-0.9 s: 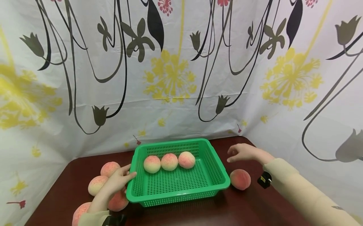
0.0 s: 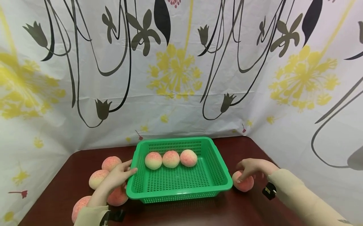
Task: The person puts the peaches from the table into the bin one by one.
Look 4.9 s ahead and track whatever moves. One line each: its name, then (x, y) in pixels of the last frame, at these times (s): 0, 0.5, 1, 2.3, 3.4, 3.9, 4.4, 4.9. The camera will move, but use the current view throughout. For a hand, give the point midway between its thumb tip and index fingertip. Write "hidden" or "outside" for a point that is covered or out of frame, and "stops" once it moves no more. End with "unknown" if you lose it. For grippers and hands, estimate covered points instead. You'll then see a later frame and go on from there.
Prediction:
pink and yellow peach: (243, 181) (243, 181) (244, 176) (221, 146) (203, 160) (203, 163) stops
right hand: (240, 175) (241, 178) (242, 174) (219, 144) (201, 161) (203, 163) stops

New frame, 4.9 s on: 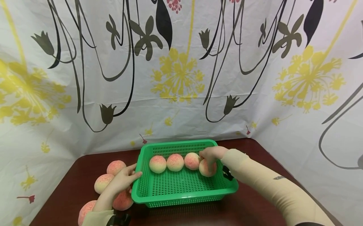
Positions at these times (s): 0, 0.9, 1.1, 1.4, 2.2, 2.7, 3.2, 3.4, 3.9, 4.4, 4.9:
left hand: (145, 167) (145, 167) (145, 167) (145, 167) (145, 167) (145, 167) (144, 167) (144, 167) (144, 167) (144, 167) (138, 161)
right hand: (209, 168) (207, 170) (207, 171) (207, 171) (206, 168) (208, 152) (217, 141) (224, 142) (225, 155) (224, 155) (223, 153)

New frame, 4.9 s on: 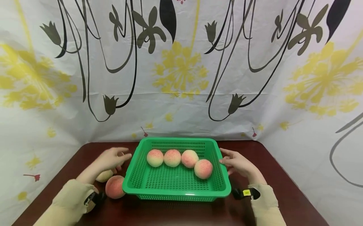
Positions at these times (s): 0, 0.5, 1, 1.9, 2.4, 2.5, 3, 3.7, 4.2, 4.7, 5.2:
pink and yellow peach: (115, 158) (115, 158) (116, 159) (116, 159) (112, 148) (112, 144) (125, 137) (148, 156) (150, 162) (149, 164) (149, 167)
left hand: (133, 153) (125, 141) (127, 154) (123, 158) (120, 147) (120, 144) (134, 138) (156, 158) (157, 165) (157, 166) (156, 170)

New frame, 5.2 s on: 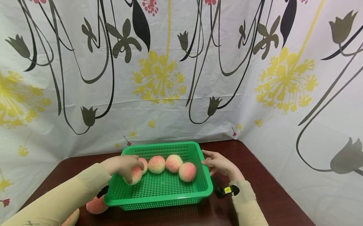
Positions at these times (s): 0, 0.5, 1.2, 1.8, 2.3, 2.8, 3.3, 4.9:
pink and yellow peach: (132, 175) (133, 176) (134, 178) (135, 180) (137, 180) (138, 181) (138, 180) (134, 179)
left hand: (140, 177) (140, 179) (141, 181) (145, 182) (145, 182) (146, 182) (146, 181) (95, 181)

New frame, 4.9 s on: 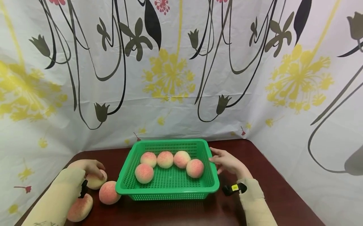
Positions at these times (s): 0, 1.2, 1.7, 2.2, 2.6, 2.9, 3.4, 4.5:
pale yellow peach with pink blush: (96, 180) hidden hidden (104, 146) (127, 149) (141, 156) (156, 170) (157, 178)

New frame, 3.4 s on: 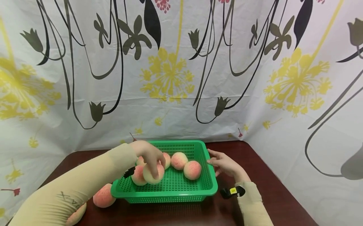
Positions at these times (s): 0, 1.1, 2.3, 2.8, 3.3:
pale yellow peach with pink blush: (153, 173) (154, 180) (153, 183) (153, 185) (153, 186)
left hand: (165, 174) (165, 183) (165, 187) stops

